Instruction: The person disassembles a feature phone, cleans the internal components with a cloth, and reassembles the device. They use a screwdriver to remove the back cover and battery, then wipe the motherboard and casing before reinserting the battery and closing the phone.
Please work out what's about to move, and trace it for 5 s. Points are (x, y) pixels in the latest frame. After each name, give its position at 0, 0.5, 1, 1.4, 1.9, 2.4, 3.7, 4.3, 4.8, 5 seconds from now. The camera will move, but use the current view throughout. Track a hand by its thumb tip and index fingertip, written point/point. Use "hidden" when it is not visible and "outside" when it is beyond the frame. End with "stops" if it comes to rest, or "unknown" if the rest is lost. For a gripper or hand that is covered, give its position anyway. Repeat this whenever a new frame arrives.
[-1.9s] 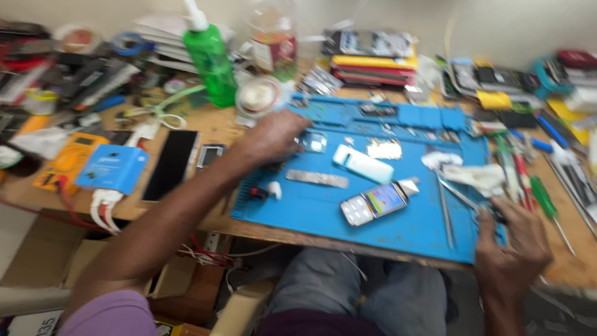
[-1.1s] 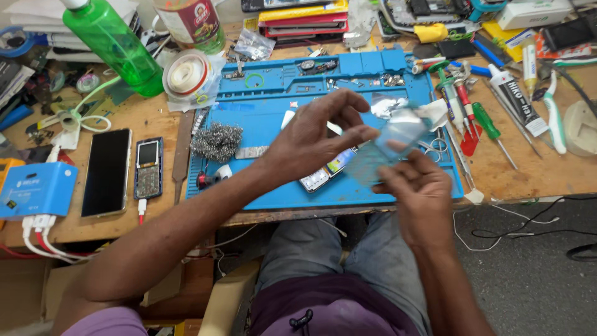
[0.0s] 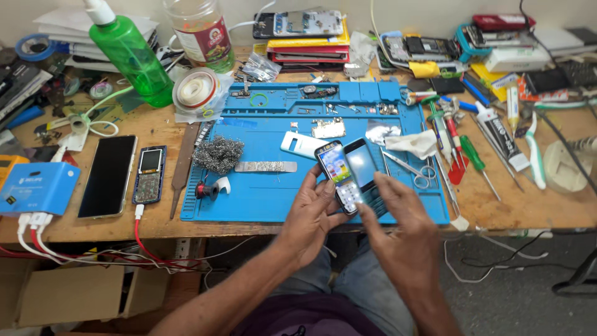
teal phone front casing with keypad: (367, 175) (347, 174) (354, 183) (356, 183) (381, 162) (384, 162) (369, 160) (355, 179) (367, 198) (363, 210)
black feature phone body: (340, 177) (342, 168) (351, 175) (355, 176) (343, 170) (318, 170) stops
small white cleaning cloth: (412, 144) (412, 144) (412, 144) (412, 144) (412, 144) (412, 144) (366, 174) (401, 188) (381, 164) (365, 189)
left hand: (332, 185)/(332, 164) (338, 185)/(337, 162) (344, 189)/(347, 163) (342, 185)/(348, 163) (336, 183)/(330, 152) (302, 171)/(312, 152) (364, 198)/(363, 155) (342, 164)/(378, 158) (360, 179)/(394, 168) (358, 180)/(392, 174)
right hand: (363, 207)/(380, 175) (345, 202)/(363, 171) (371, 194)/(382, 163) (365, 177)/(374, 148) (372, 187)/(381, 159) (390, 184)/(386, 169) (362, 232)/(364, 161) (423, 189)/(425, 169) (351, 240)/(380, 174) (353, 247)/(378, 178)

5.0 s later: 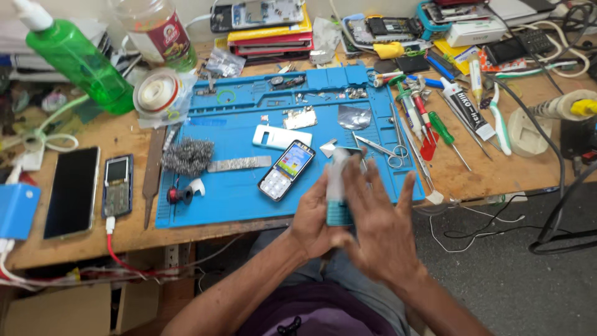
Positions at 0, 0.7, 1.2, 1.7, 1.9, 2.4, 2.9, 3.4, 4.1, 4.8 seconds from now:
teal phone front casing with keypad: (339, 198) (352, 172) (386, 181) (377, 171) (345, 151) (306, 155) (309, 157) (306, 156) (301, 154) (296, 153)
black feature phone body: (286, 170) (286, 170) (295, 162) (296, 154) (296, 157) (296, 151) (300, 150) (316, 159) (301, 150) (298, 149)
small white cleaning cloth: (336, 177) (384, 132) stops
left hand: (331, 168)/(363, 159) (348, 174)/(341, 138) (296, 190)/(281, 132) (300, 167)/(297, 144) (264, 152)/(296, 140) (262, 162)/(294, 136) (273, 165)/(295, 137) (294, 155)/(307, 129) (297, 159)/(293, 128) (295, 159)/(292, 127)
right hand: (329, 236)/(349, 164) (354, 210)/(370, 163) (396, 197)/(387, 170) (384, 188)/(378, 159) (347, 184)/(356, 150) (303, 179)/(315, 149) (305, 183)/(316, 146) (352, 155)/(326, 155) (323, 170)/(335, 137) (320, 171)/(337, 134)

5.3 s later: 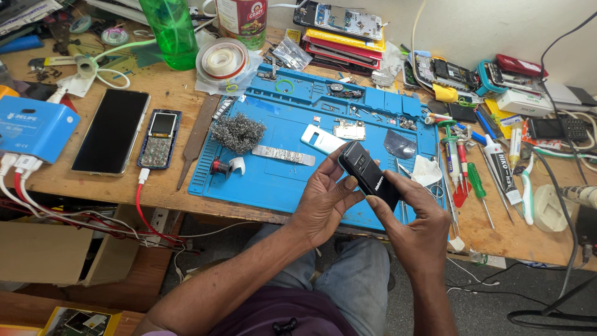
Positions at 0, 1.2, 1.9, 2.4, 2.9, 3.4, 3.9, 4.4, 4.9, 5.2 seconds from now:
teal phone front casing with keypad: hidden hidden (360, 181) (360, 191) (368, 189) (363, 193) (362, 196) (356, 193) (360, 170) (378, 155)
black feature phone body: (369, 175) (368, 194) (359, 188) (359, 196) (357, 190) (357, 189) (357, 191) (353, 186) (360, 163) (378, 148)
left hand: (355, 180)/(355, 146) (364, 186)/(364, 167) (354, 193)/(354, 164) (347, 192)/(350, 179) (337, 182)/(343, 164) (346, 184)/(353, 173) (351, 185)/(355, 178) (340, 144)/(350, 141) (346, 140)/(356, 139) (366, 184)/(369, 157)
right hand: (369, 202)/(388, 173) (372, 215)/(385, 183) (375, 207)/(381, 184) (374, 207)/(381, 189) (371, 204)/(373, 196) (383, 194)/(382, 183) (369, 194)/(371, 185) (379, 193)/(369, 185) (370, 202)/(369, 177) (383, 191)/(383, 168)

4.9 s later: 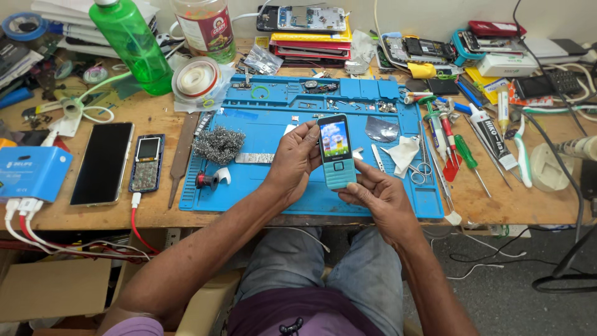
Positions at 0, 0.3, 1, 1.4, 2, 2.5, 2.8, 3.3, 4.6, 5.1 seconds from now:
teal phone front casing with keypad: (337, 152) (353, 134) hidden hidden hidden hidden hidden hidden hidden hidden
black feature phone body: (336, 146) (352, 128) (329, 161) (321, 169) (322, 172) (324, 173) (327, 170) (326, 174) (321, 170) (321, 170)
small white cleaning cloth: (403, 154) (403, 154) (403, 154) (403, 154) (402, 128) (409, 104) stops
silver and black precision screwdriver: hidden hidden hidden (451, 122) (451, 122) (451, 122) (451, 122) (456, 130) (517, 143) outside
left hand: (317, 124)/(328, 123) (343, 166)/(345, 138) (315, 154)/(311, 134) (312, 188)/(305, 155) (313, 191)/(310, 159) (314, 189)/(312, 159) (315, 189)/(312, 156) (315, 191)/(312, 157) (436, 48)/(438, 18) (539, 119)/(569, 142)
right hand: (350, 183)/(349, 158) (362, 170)/(362, 147) (370, 196)/(368, 175) (416, 175)/(420, 152) (411, 130)/(411, 120) (498, 148)/(494, 135) (472, 136)/(467, 124) (472, 128)/(468, 115) (493, 143)/(520, 133) outside

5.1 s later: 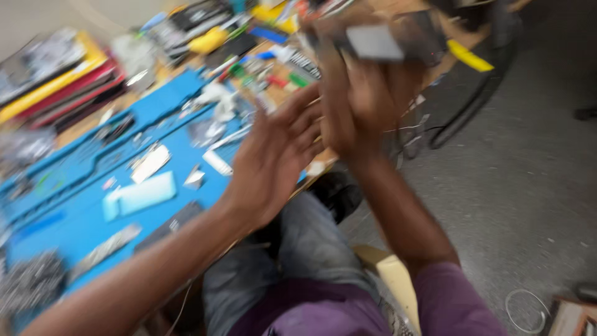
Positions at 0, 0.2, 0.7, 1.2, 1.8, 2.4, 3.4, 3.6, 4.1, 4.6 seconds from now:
black feature phone body: (170, 231) (170, 231) (170, 231) (170, 231) (170, 231) (170, 231) (171, 238) (171, 238) (173, 237) (168, 245)
silver and black precision screwdriver: (378, 42) outside (413, 83) (456, 144) (285, 159) (262, 163) (180, 190) (181, 190) (181, 199) (135, 220)
left hand: (260, 98)/(325, 81) (139, 189)/(220, 141) (157, 218)/(166, 194) (151, 277)/(117, 248) (163, 267)/(124, 247) (169, 269)/(120, 234) (170, 271)/(111, 233) (167, 270)/(114, 234) (172, 268)/(116, 232) (171, 268)/(115, 234)
right hand: (375, 50)/(387, 48) (522, 50)/(522, 55) (427, 82)/(427, 76) (450, 132)/(458, 116) (255, 163)/(259, 154) (241, 170)/(245, 166) (158, 210)/(169, 167) (160, 209)/(170, 167) (160, 218)/(167, 176) (145, 238)/(85, 186)

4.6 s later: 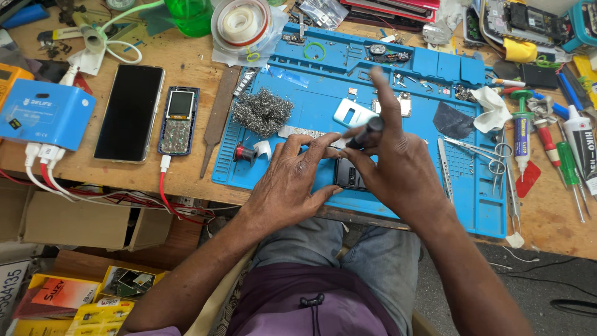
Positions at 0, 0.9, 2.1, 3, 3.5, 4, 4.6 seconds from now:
black feature phone body: (354, 175) (359, 173) (378, 176) (378, 176) (366, 171) (365, 171) (354, 177)
silver and black precision screwdriver: (362, 135) (352, 135) (564, 161) (541, 160) (403, 173) (401, 171) (352, 168)
left hand: (340, 194)/(338, 132) (338, 192)/(335, 131) (341, 192)/(344, 132) (343, 190)/(345, 134) (338, 189)/(344, 131) (340, 190)/(343, 132) (338, 190)/(347, 159)
right hand: (348, 154)/(382, 81) (346, 151)/(342, 112) (542, 150)/outside (522, 148)/outside (391, 171)/(447, 146) (387, 171)/(438, 147) (354, 182)/(357, 149)

